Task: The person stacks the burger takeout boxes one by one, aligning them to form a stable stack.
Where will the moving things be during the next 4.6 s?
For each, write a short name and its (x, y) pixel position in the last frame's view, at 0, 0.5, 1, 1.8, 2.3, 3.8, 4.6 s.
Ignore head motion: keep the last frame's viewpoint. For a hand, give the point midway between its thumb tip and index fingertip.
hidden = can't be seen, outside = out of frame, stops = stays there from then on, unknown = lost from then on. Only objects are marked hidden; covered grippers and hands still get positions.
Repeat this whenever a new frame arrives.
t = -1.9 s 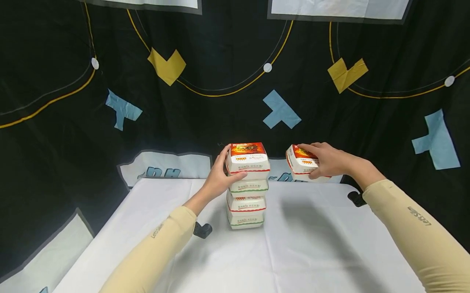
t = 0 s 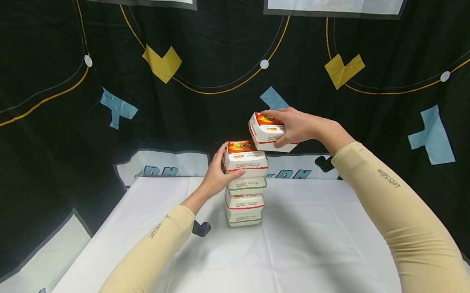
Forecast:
white and red burger box: (272, 132) (263, 133) (255, 134) (249, 137) (247, 138) stops
right hand: (262, 129) (253, 131) (245, 132) (238, 134) (236, 136) stops

